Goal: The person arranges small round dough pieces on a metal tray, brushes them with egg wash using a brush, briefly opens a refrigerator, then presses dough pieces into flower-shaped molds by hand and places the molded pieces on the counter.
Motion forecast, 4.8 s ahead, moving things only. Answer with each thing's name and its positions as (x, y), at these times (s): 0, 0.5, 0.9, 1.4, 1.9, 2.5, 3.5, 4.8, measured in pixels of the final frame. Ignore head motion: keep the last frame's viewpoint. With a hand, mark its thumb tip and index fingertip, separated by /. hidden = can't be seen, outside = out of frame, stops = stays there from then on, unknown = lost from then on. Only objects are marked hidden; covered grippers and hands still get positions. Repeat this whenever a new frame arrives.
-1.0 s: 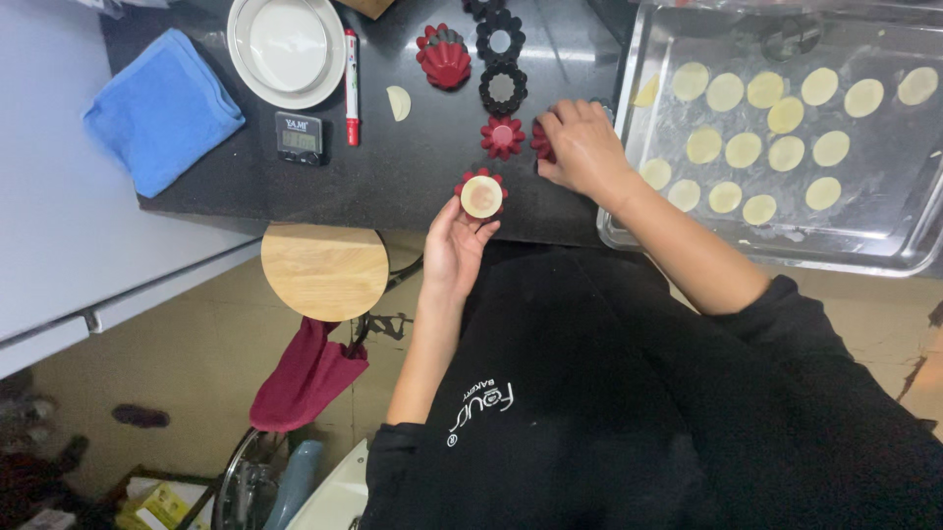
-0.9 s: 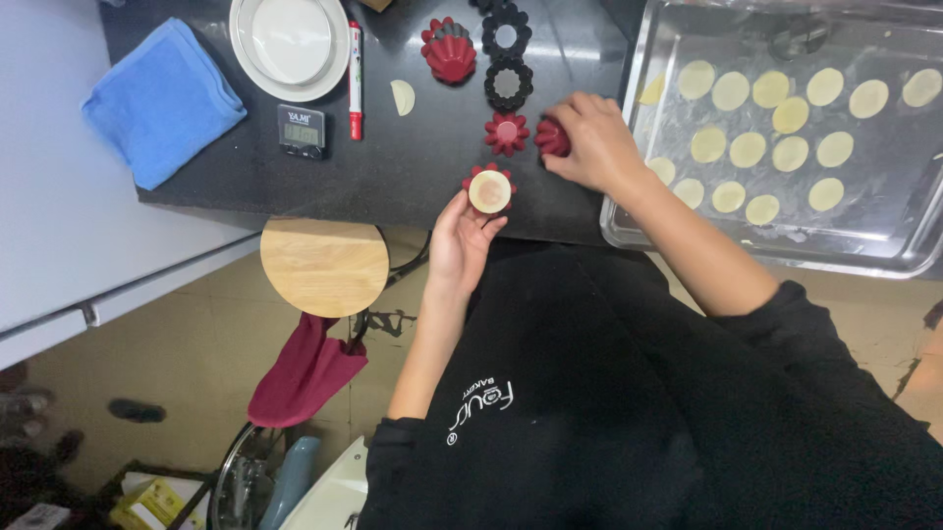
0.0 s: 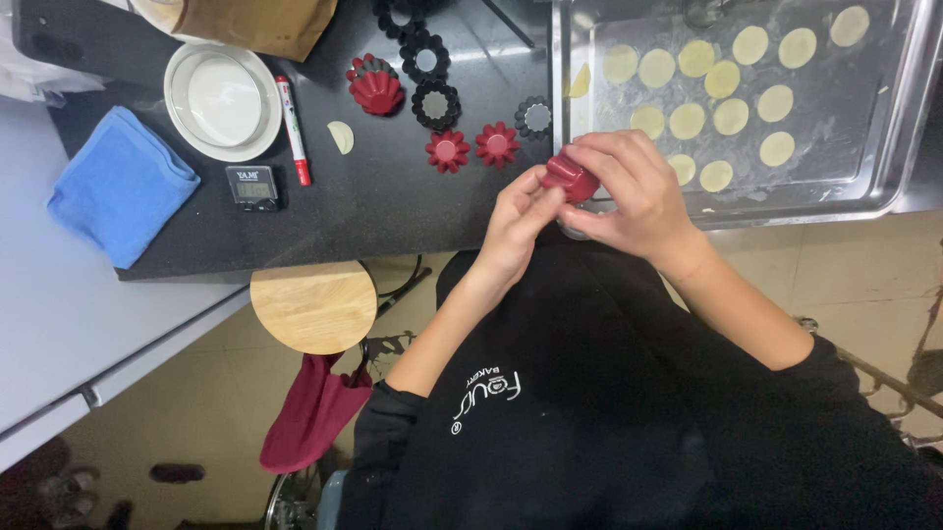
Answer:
red flower-shaped mold: (564, 180) (597, 220) hidden hidden hidden hidden hidden hidden
red flower-shaped mold: (575, 174) (597, 217) (540, 197) (538, 178) (570, 158) (556, 165) (531, 163) (523, 164)
round dough piece: (647, 122) (647, 122) (647, 122) (642, 129) (572, 172) (552, 180) (516, 182) (504, 186)
left hand: (556, 191)/(567, 178) (589, 243)/(590, 218) (543, 212)/(540, 199) (528, 181)/(535, 176) (538, 159)/(563, 156) (521, 167)/(544, 161) (493, 171)/(513, 165) (489, 172)/(512, 165)
right hand: (560, 204)/(573, 152) (598, 249)/(611, 234) (651, 135)/(661, 124) (648, 129)/(653, 123) (590, 167)/(595, 164) (578, 170)/(583, 157) (531, 181)/(540, 136) (526, 183)/(530, 125)

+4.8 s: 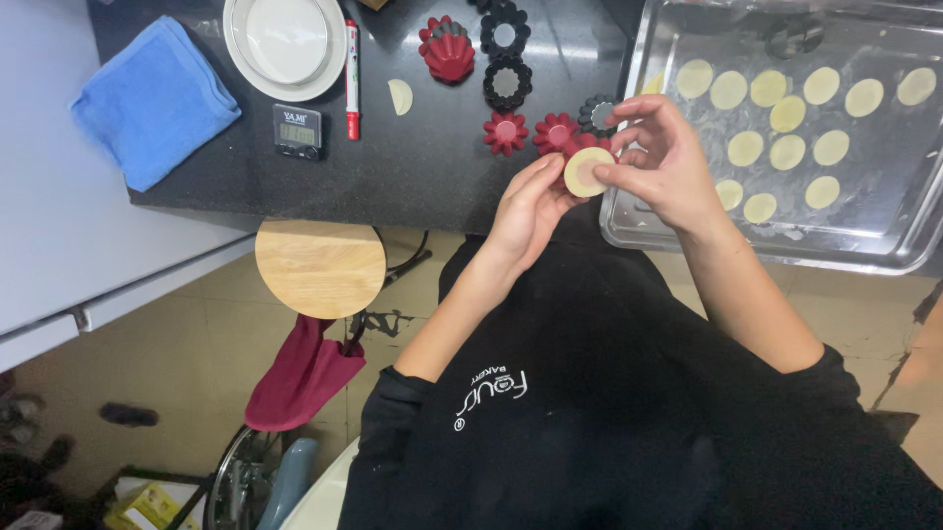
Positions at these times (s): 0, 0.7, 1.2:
red flower-shaped mold: (588, 158) (481, 164) (502, 155)
round dough piece: (589, 172) (484, 170) (507, 161)
red flower-shaped mold: (556, 134) (546, 142) (589, 150)
left hand: (552, 159)/(576, 156) (452, 169)/(470, 160) (468, 159)/(490, 150)
right hand: (594, 176)/(611, 118) (549, 164)/(548, 115) (579, 176)/(576, 134)

